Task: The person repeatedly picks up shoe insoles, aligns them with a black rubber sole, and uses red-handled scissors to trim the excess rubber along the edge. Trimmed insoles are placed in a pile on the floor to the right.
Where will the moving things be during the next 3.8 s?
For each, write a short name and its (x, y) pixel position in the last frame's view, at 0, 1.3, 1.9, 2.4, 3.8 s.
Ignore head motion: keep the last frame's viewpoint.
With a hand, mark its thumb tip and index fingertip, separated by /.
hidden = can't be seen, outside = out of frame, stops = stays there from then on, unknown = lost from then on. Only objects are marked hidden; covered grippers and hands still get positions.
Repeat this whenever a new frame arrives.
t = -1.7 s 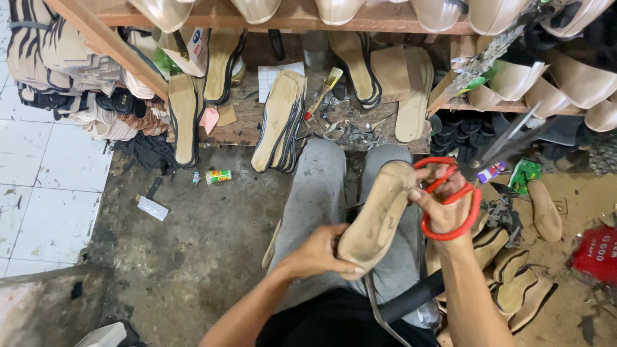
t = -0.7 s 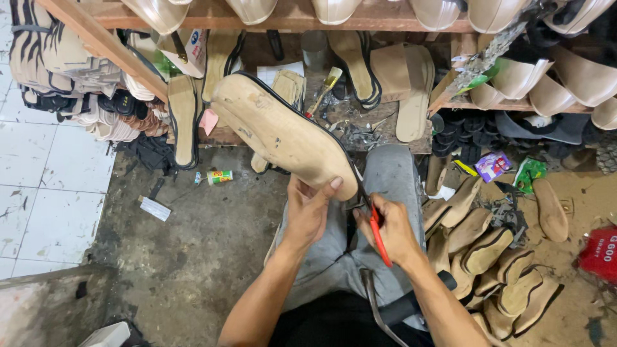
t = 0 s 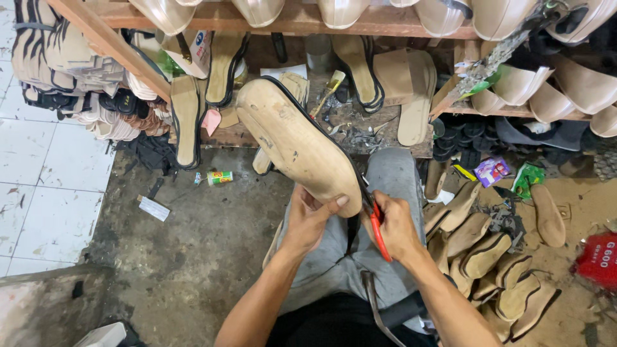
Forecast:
red-handled scissors: (373, 210) (349, 120) (351, 116) stops
wooden shoe last with black-edged insole: (299, 147) (277, 144) (423, 187) (486, 242) hidden
left hand: (343, 200)/(331, 172) (315, 172)/(308, 157) (344, 202)/(345, 176) (300, 209)/(302, 185) (268, 220)/(268, 201)
right hand: (364, 212)/(375, 214) (349, 131)/(351, 118) (458, 244)/(444, 225) (490, 245)/(497, 253) (473, 230)/(474, 237)

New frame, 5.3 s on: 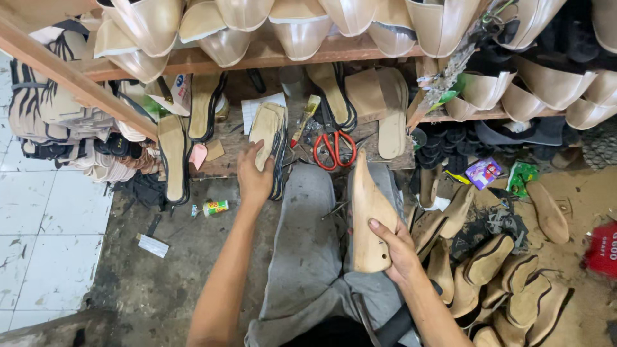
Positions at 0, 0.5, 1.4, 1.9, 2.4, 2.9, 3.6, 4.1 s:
wooden shoe last marked 7: (372, 214) (377, 213) (378, 211) (378, 212) (379, 212) (372, 210) (338, 213) (312, 181)
tan insole with black rubber backing: hidden hidden (270, 149) (272, 142) (256, 125) (300, 206) (312, 184) hidden
tan insole with black edge: (264, 135) (268, 138) (237, 149) (233, 157) stops
left hand: (271, 157)/(261, 140) (278, 164)/(262, 144) (256, 154)/(236, 139) (278, 165)/(270, 138) (253, 144)/(249, 120) (270, 190)/(300, 177) (328, 196)/(323, 181) (277, 152)/(313, 146)
right hand: (370, 223)/(366, 202) (381, 218)/(367, 199) (384, 217)/(370, 198) (384, 218)/(371, 199) (384, 216)/(370, 198) (372, 220)/(369, 204) (342, 241)/(351, 202) (347, 234)/(350, 201)

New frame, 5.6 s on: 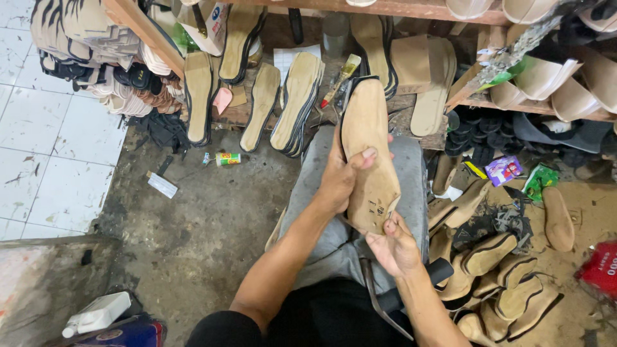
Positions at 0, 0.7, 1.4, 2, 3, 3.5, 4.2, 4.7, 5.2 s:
wooden shoe last marked 7: (370, 159) (389, 173) (391, 179) (392, 178) (389, 181) (388, 181) (388, 182) (390, 181) (386, 176)
tan insole with black rubber backing: (345, 120) (375, 163) (381, 168) (382, 167) (381, 169) (381, 170) (380, 170) (378, 168) (379, 165)
black-handled metal hammer: (397, 294) (397, 294) (397, 294) (397, 294) (397, 294) (409, 264) (419, 196) (426, 197) (415, 187)
left hand: (375, 152)/(366, 121) (383, 165)/(407, 139) (380, 171)/(381, 166) (380, 171)/(380, 164) (379, 169)/(379, 164) (380, 173)/(379, 164) (376, 171)/(377, 163) (383, 174)/(373, 146) (383, 172)/(373, 145)
right hand: (388, 222)/(373, 197) (401, 210)/(393, 173) (413, 129)/(408, 121) (392, 111)/(397, 106) (394, 243)/(408, 228) (411, 274)/(419, 254) (397, 210)/(411, 193) (404, 208)/(421, 187) (399, 201)/(408, 197)

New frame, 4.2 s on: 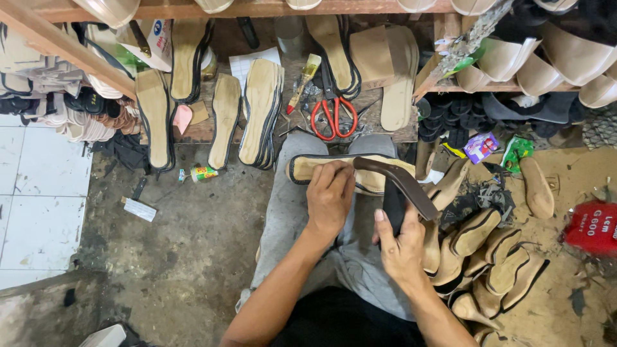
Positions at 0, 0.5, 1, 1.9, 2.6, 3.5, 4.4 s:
wooden shoe last marked 7: (364, 184) (366, 182) (361, 177) (364, 169) (319, 133) (312, 178) (310, 233)
tan insole with black rubber backing: (355, 173) (353, 171) (353, 167) (357, 160) hidden (275, 127) (330, 207)
black-handled metal hammer: (393, 200) (400, 203) (388, 193) (394, 293) (389, 303) stops
left hand: (351, 174)/(351, 165) (359, 176)/(344, 149) (358, 174)/(344, 148) (346, 176)/(374, 145) (294, 130)/(330, 115) (297, 156)/(314, 130) (290, 183)/(299, 178)
right hand: (377, 211)/(389, 191) (382, 210)/(397, 185) (377, 203)/(386, 196) (414, 240)/(416, 244) (347, 212)/(354, 178) (340, 251)/(338, 204) (332, 116)/(342, 92)

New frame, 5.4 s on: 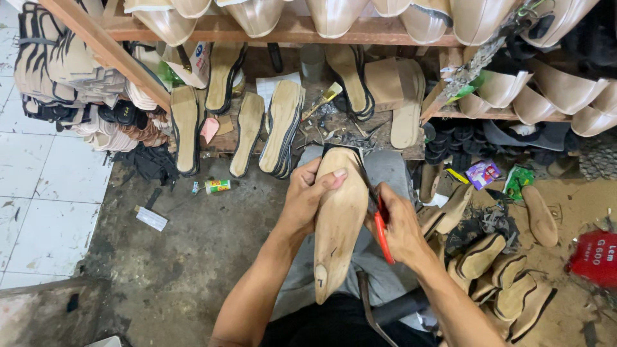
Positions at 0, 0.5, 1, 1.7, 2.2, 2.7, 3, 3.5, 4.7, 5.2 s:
red-handled scissors: (378, 210) (379, 211) (384, 206) (394, 204) (394, 202) (402, 226) (484, 204) (399, 196) (366, 206) (354, 143)
wooden shoe last marked 7: (339, 220) (341, 222) (342, 223) (320, 224) (318, 230) (331, 188) (385, 198) (321, 156) (274, 129) (269, 159)
tan insole with black rubber backing: (353, 159) (354, 159) (360, 163) (344, 174) hidden hidden hidden hidden (283, 111) hidden
left hand: (341, 175)/(347, 167) (342, 175)/(347, 168) (350, 185)/(355, 173) (351, 203)/(353, 193) (353, 213)/(353, 203) (305, 152)/(303, 139) (333, 211)/(323, 173) (356, 206)/(345, 177) (325, 182)/(313, 154) (311, 190)/(296, 167)
right hand: (370, 216)/(384, 206) (373, 222)/(381, 201) (377, 215)/(391, 207) (386, 216)/(404, 205) (396, 215)/(412, 204) (371, 269)/(382, 238) (439, 217)/(454, 194) (385, 199)/(380, 198) (351, 209)/(369, 207) (354, 154)/(365, 149)

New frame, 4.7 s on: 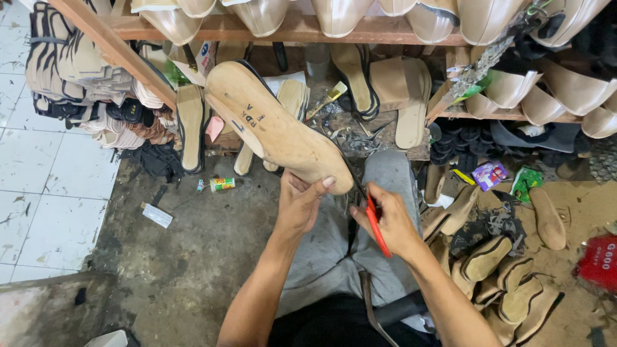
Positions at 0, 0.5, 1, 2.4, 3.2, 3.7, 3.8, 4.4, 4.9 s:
red-handled scissors: (369, 207) (359, 142) (336, 123) stops
wooden shoe last marked 7: (278, 128) (273, 158) (286, 175) (487, 236) hidden hidden hidden hidden hidden
pale wooden shoe last: (435, 181) (435, 181) (435, 181) (435, 181) (435, 181) (433, 182) (433, 180) (476, 224) (386, 180)
left hand: (329, 181)/(317, 154) (314, 189)/(300, 167) (318, 200)/(307, 183) (322, 192)/(325, 169) (315, 197)/(319, 175) (311, 199)/(315, 179) (314, 199)/(318, 178) (330, 194)/(330, 173) (327, 186)/(327, 169)
right hand: (355, 209)/(373, 208) (358, 154)/(369, 149) (338, 142)/(342, 122) (486, 237)/(493, 248) (431, 197)/(444, 196) (427, 185)/(426, 189) (426, 180)/(425, 190) (470, 269)/(461, 246) (380, 211)/(391, 189)

